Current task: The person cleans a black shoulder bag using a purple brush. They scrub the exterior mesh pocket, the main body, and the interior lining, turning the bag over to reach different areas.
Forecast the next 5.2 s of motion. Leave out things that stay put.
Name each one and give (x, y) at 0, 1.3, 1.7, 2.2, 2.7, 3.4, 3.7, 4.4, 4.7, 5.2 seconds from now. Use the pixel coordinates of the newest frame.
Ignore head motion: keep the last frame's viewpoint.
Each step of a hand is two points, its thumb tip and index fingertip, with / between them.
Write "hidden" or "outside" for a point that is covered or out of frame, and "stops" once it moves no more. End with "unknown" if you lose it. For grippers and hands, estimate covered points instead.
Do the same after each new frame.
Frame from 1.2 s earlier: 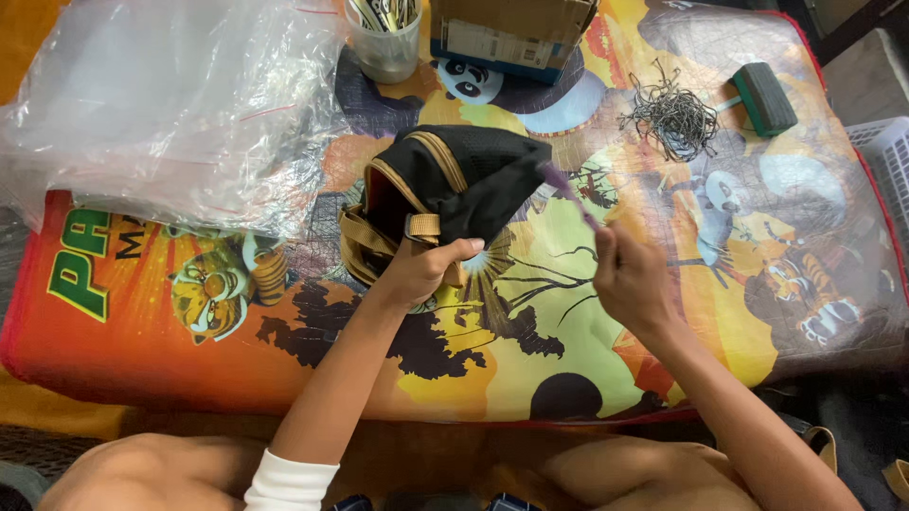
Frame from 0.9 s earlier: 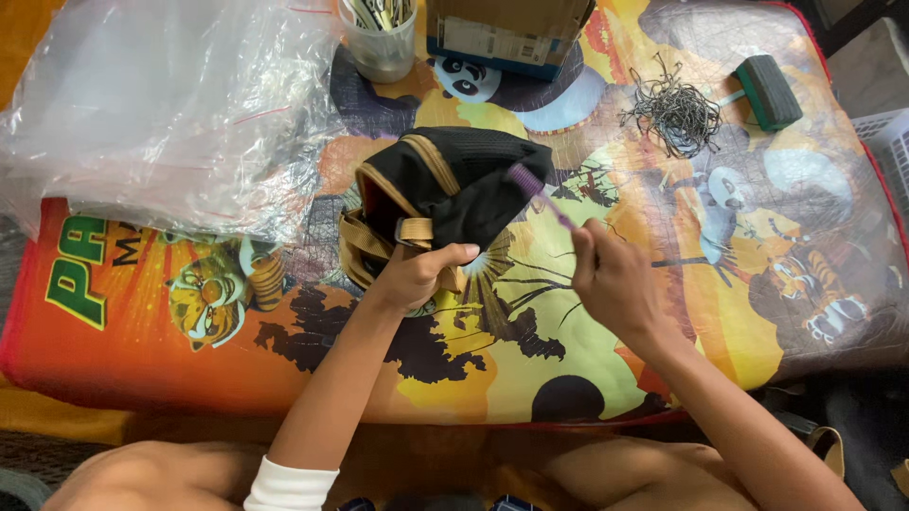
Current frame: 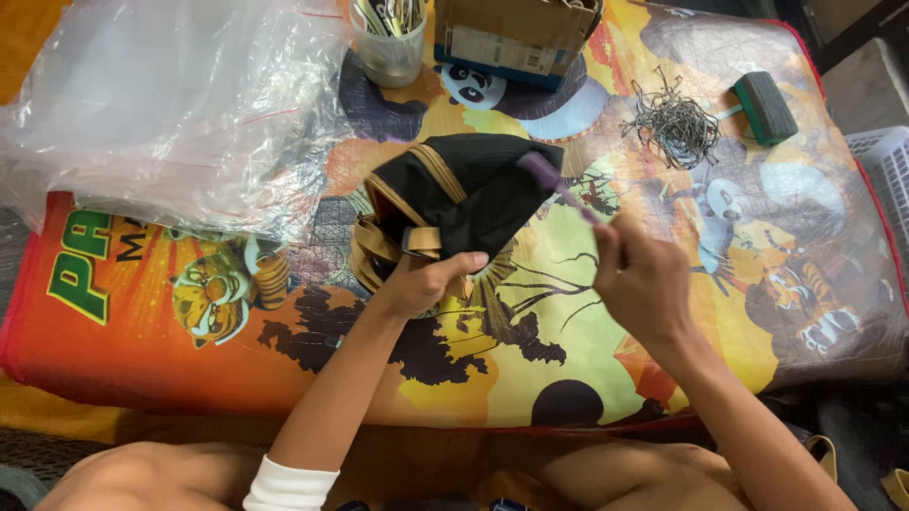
black shoulder bag with tan strap: (457, 199) (459, 204) (493, 233) (506, 242) (495, 252) (495, 253) (495, 248) (504, 255) (506, 249) (531, 217)
purple toothbrush: (575, 202) (624, 204) (609, 198) (587, 205) (583, 223) (609, 244) (608, 272) (548, 250) (572, 195) (557, 201)
left hand: (493, 257)/(495, 227) (449, 276)/(473, 254) (425, 218)/(471, 197) (484, 230)/(462, 203) (491, 254)/(460, 200) (491, 252)/(470, 193) (490, 249)/(475, 190) (487, 233)/(481, 198) (483, 245)/(465, 184) (477, 218)/(446, 162)
right hand: (598, 226)/(611, 259) (630, 221)/(636, 256) (560, 256)/(610, 250) (588, 223)/(602, 245) (599, 225)/(610, 254) (630, 252)/(653, 276) (633, 276)/(642, 290) (577, 258)/(578, 252) (597, 207)/(604, 210) (583, 214)/(591, 218)

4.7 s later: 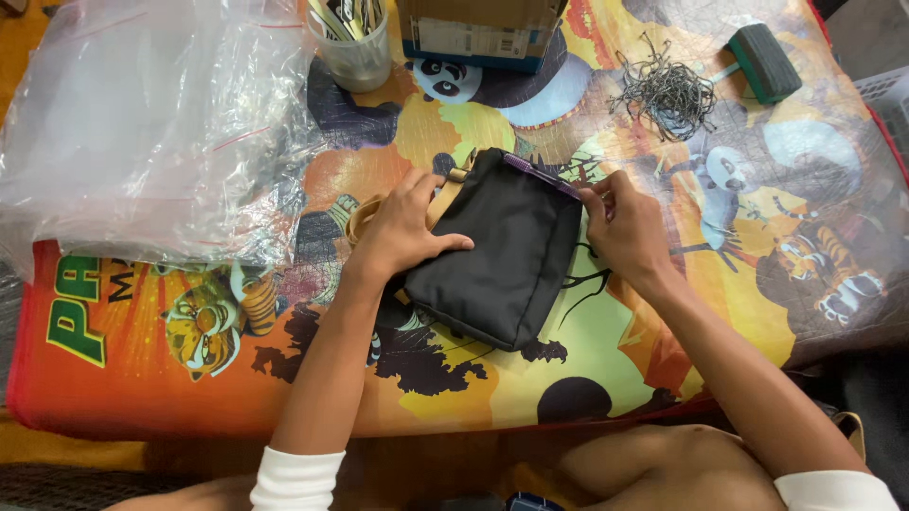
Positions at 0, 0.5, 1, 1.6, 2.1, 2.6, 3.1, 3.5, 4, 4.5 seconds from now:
black shoulder bag with tan strap: (493, 248) (510, 215) (517, 211) (505, 192) (515, 169) (509, 172) (518, 177) (523, 181) (528, 179) (534, 191)
purple toothbrush: (558, 183) (543, 191) (575, 236) (577, 258) (568, 239) (610, 208) (636, 198) (642, 198) (629, 204) (607, 178)
left hand: (469, 247)/(444, 186) (453, 222)/(416, 167) (453, 241)/(441, 195) (507, 293)/(490, 252) (482, 217)/(487, 229) (482, 228)/(481, 232) (509, 256)/(501, 254) (517, 287)/(510, 264) (462, 240)/(483, 238) (469, 264)/(471, 263)
right hand: (585, 192)/(593, 195) (571, 202)/(580, 205) (609, 238)/(611, 240) (619, 263)/(621, 259) (605, 254)/(607, 250) (626, 232)/(621, 246) (661, 209)/(664, 234) (671, 213)/(678, 230) (661, 221)/(662, 234) (625, 191)/(636, 206)

